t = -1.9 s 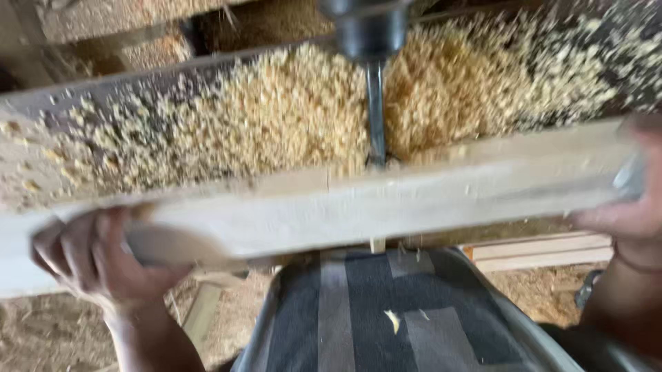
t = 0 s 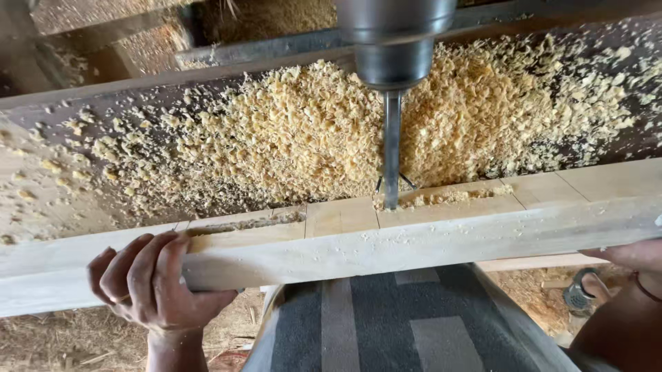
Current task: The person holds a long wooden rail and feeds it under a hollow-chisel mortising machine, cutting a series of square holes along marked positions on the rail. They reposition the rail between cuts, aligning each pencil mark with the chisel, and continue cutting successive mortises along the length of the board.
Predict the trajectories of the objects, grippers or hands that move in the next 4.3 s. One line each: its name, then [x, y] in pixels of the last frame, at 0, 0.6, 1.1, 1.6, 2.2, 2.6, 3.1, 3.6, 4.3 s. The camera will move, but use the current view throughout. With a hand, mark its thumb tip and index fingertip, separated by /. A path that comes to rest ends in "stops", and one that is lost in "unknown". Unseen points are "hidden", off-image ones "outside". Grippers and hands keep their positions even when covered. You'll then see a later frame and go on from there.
long pale wooden rail: [362, 242] [365, 234] [347, 223] [344, 228] [346, 222] [343, 230] [334, 232] [334, 234] [324, 228]
left hand: [234, 262]/[181, 234] [242, 264]/[169, 221] [220, 267]/[149, 221] [200, 271]/[134, 230] [206, 273]/[137, 225] [207, 269]/[135, 215] [196, 275]/[129, 232] [193, 259]/[120, 237] [169, 256]/[89, 232]
right hand: [529, 238]/[624, 176] [532, 231]/[629, 168] [549, 226]/[649, 158] [547, 232]/[646, 172] [540, 239]/[629, 187] [542, 224]/[645, 167] [529, 225]/[632, 168] [519, 236]/[620, 180] [486, 236]/[582, 177]

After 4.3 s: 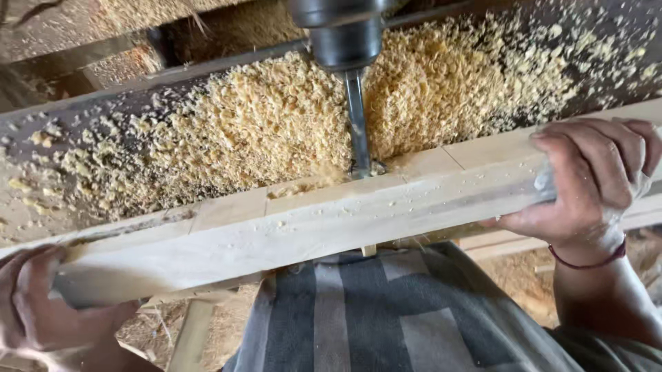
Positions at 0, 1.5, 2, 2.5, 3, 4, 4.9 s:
long pale wooden rail: [305, 223] [346, 225] [354, 238] [352, 217] [346, 216] [302, 218] [297, 203]
left hand: [152, 273]/[64, 256] [233, 277]/[164, 236] [237, 291]/[177, 265] [230, 261]/[156, 225] [215, 262]/[141, 227] [119, 278]/[41, 246] [136, 257]/[59, 229]
right hand: [460, 213]/[538, 146] [490, 220]/[546, 141] [498, 226]/[552, 145] unknown

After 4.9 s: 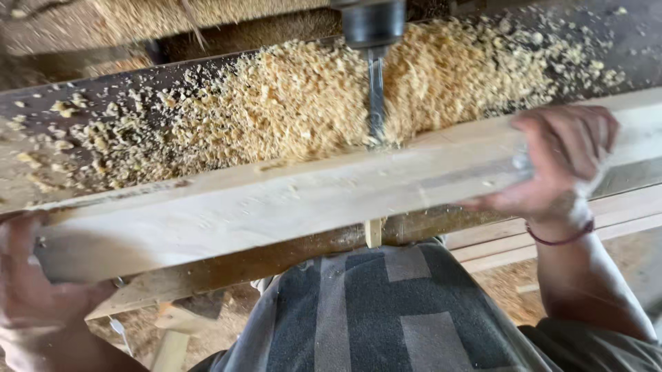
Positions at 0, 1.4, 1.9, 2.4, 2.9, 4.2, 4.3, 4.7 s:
long pale wooden rail: [300, 199] [334, 227] [325, 249] [328, 244] [332, 239] [330, 228] [331, 224] [329, 205]
left hand: [126, 260]/[46, 227] [244, 267]/[167, 243] [225, 282]/[170, 260] [259, 263]/[209, 244] [276, 256]/[217, 235] [280, 256]/[213, 222] [277, 254]/[211, 217] [275, 249]/[199, 196]
right hand: [464, 192]/[516, 128] [512, 203]/[558, 139] unknown

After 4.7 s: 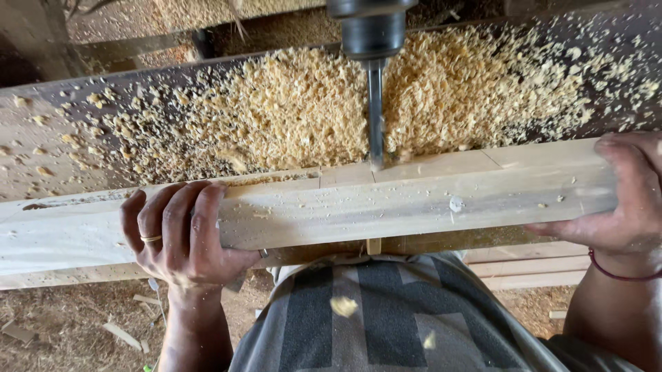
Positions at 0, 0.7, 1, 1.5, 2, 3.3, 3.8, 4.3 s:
long pale wooden rail: [337, 207] [340, 219] [338, 233] [335, 238] [334, 233] [336, 237] [337, 232] [338, 217]
left hand: [278, 244]/[214, 186] [246, 221]/[224, 196] [266, 248]/[225, 220] [255, 248]/[217, 228] [271, 246]/[214, 219] [267, 257]/[223, 229] [263, 242]/[218, 219] [264, 232]/[203, 199]
right hand: [515, 216]/[596, 145] [513, 215]/[592, 159] [515, 246]/[591, 185] [521, 257]/[597, 189] [523, 249]/[597, 182] [513, 247]/[586, 180] [529, 251]/[598, 179] [523, 239]/[601, 167]

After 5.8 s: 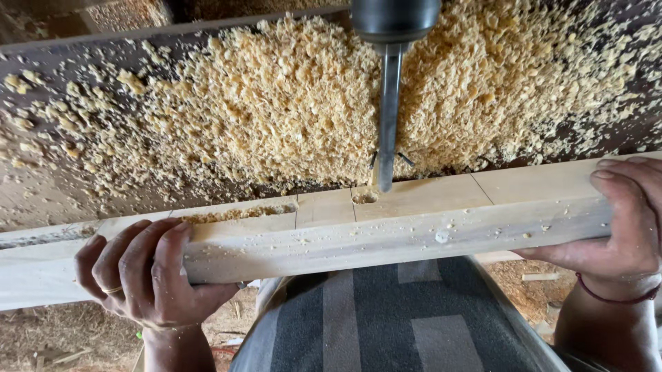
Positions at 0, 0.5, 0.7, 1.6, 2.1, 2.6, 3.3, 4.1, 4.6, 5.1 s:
long pale wooden rail: [326, 235] [326, 228] [327, 224] [330, 206] [328, 213] [333, 206] [331, 238] [326, 230] [327, 225] [325, 207]
left hand: [234, 257]/[184, 229] [241, 256]/[176, 221] [236, 252]/[175, 215] [230, 239]/[164, 188] [236, 234]/[177, 204] [245, 244]/[163, 191] [240, 261]/[181, 234] [228, 249]/[165, 225] [226, 244]/[160, 216] [218, 230]/[148, 188]
right hand: [503, 236]/[599, 179] [504, 230]/[599, 170] [503, 222]/[605, 166] [504, 210]/[609, 147] [517, 226]/[609, 154] [512, 215]/[616, 148] [494, 243]/[586, 185] [490, 234]/[587, 178] [494, 236]/[591, 176] [495, 215]/[609, 151]

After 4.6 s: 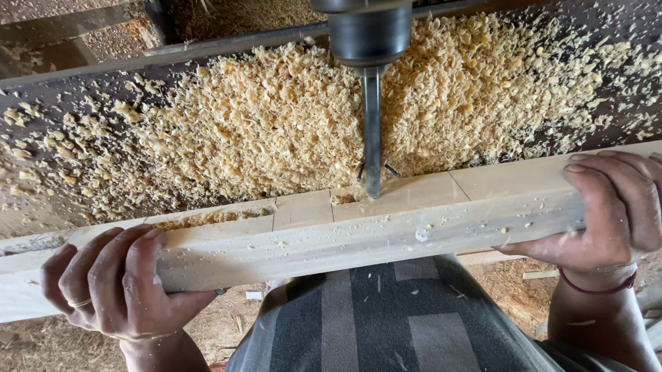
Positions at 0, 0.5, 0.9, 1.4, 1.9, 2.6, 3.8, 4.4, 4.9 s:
long pale wooden rail: [321, 236] [318, 219] [321, 207] [321, 239] [325, 214] [320, 247] [314, 235] [312, 214] [317, 238]
left hand: [223, 259]/[156, 235] [214, 247]/[143, 208] [217, 250]/[142, 195] [226, 258]/[164, 233] [238, 266]/[142, 209] [227, 290]/[168, 254] [204, 267]/[145, 239] [201, 251]/[123, 208] [228, 271]/[156, 235]
right hand: [485, 239]/[572, 176] [483, 218]/[586, 152] [486, 211]/[577, 149] [481, 229]/[564, 171] [486, 222]/[579, 160] [477, 244]/[559, 188] [471, 230]/[559, 175] [476, 215]/[574, 145] [468, 230]/[554, 175]

